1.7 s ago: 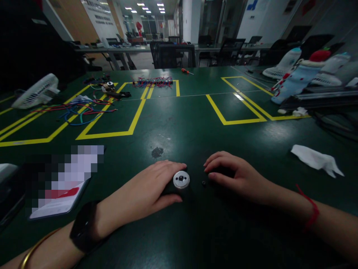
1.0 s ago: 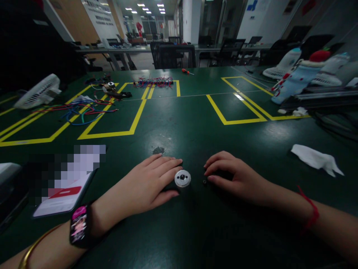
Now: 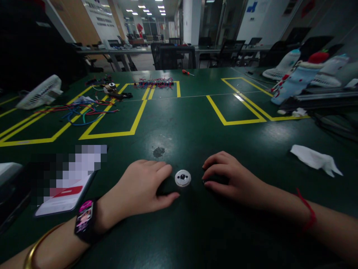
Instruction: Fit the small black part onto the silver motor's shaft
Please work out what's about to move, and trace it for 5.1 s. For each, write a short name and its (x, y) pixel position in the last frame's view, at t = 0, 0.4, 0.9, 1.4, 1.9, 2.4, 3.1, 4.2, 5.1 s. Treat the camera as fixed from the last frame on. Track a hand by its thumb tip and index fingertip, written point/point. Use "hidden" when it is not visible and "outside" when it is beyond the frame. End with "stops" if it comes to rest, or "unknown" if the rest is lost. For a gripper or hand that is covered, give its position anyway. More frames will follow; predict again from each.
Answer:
small black ring-shaped part: (204, 182) (196, 175) (184, 175) (183, 177) (183, 177) (183, 177) (197, 170) (203, 182) (200, 180)
left hand: (175, 193)/(167, 181) (187, 194)/(188, 177) (188, 194)/(185, 182) (187, 194)/(189, 173) (185, 194)/(189, 173) (187, 193)/(190, 174) stops
right hand: (209, 186)/(205, 182) (201, 177)/(196, 175) (191, 179)/(185, 176) (230, 144)/(228, 144) (225, 146)/(224, 147) (210, 171)/(207, 170) (202, 174)/(199, 172) (226, 145)/(226, 146) (204, 183)/(199, 180)

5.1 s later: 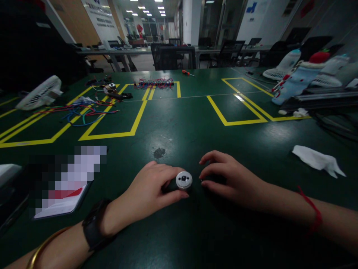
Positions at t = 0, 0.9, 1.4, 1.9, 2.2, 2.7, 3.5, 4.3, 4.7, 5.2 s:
small black ring-shaped part: (201, 182) (183, 178) (183, 178) (183, 178) (183, 178) (183, 178) (204, 183) (206, 184) (206, 184) (203, 182)
right hand: (205, 184)/(200, 181) (195, 175)/(197, 179) (230, 142)/(229, 146) (228, 142)/(228, 147) (228, 144)/(227, 150) (200, 184)/(192, 175) (210, 185)/(205, 184) (219, 160)/(218, 160) (213, 169)/(210, 169) (210, 186)/(204, 183)

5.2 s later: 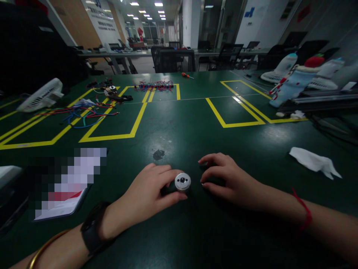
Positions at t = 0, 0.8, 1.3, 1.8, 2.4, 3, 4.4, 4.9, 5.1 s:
small black ring-shaped part: (202, 184) (183, 180) (183, 180) (183, 180) (183, 180) (206, 175) (210, 192) stops
right hand: (209, 187)/(204, 185) (202, 174)/(195, 172) (219, 158)/(216, 157) (219, 157)/(216, 156) (212, 168)/(207, 167) (209, 180)/(205, 177) (218, 177)/(212, 176) (215, 175)/(210, 175) (213, 174)/(210, 174)

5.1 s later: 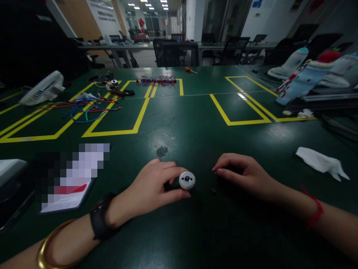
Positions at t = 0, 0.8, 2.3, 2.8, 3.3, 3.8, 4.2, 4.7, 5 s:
small black ring-shaped part: (214, 190) (214, 190) (187, 177) (187, 179) (187, 179) (187, 179) (188, 177) (208, 184) (209, 184)
left hand: (191, 196)/(191, 178) (191, 196)/(192, 178) (191, 195)/(185, 184) (191, 195)/(192, 177) (190, 197)/(192, 178) (191, 195)/(192, 178) (190, 194)/(187, 183) (191, 195)/(191, 180) (190, 194)/(191, 178)
right hand: (218, 173)/(214, 172) (221, 199)/(212, 189) (191, 184)/(185, 180) (221, 159)/(220, 162) (229, 150)/(228, 152) (216, 164)/(216, 167) (193, 182)/(188, 176) (212, 186)/(210, 183) (220, 172)/(214, 162)

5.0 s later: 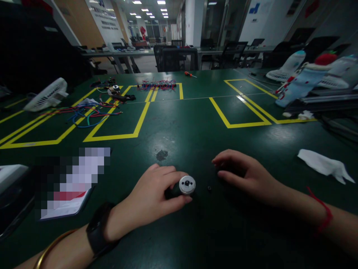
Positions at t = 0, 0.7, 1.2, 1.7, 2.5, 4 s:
small black ring-shaped part: (209, 188) (209, 188) (209, 188) (199, 176) (189, 182) (187, 182)
right hand: (221, 176)/(214, 165) (228, 155)/(225, 152) (218, 186)/(210, 178) (203, 180)/(199, 178) (209, 171)/(207, 171) (192, 190)/(188, 183)

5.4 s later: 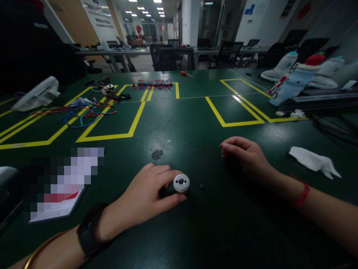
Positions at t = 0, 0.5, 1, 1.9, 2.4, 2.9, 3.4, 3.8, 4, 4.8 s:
small black ring-shaped part: (201, 186) (201, 186) (201, 186) (201, 186) (182, 179) stops
left hand: (186, 198)/(187, 180) (185, 198)/(188, 180) (185, 198)/(187, 180) (186, 198)/(187, 181) (185, 197)/(182, 186) (185, 197)/(182, 186) (186, 198)/(187, 180) stops
right hand: (223, 146)/(223, 147) (218, 156)/(217, 156) (216, 163)/(215, 163) (210, 190)/(203, 180) (186, 183)/(181, 180) (187, 183)/(186, 183) (217, 155)/(217, 159) (215, 160)/(216, 163) (216, 160)/(216, 164) (219, 157)/(219, 160)

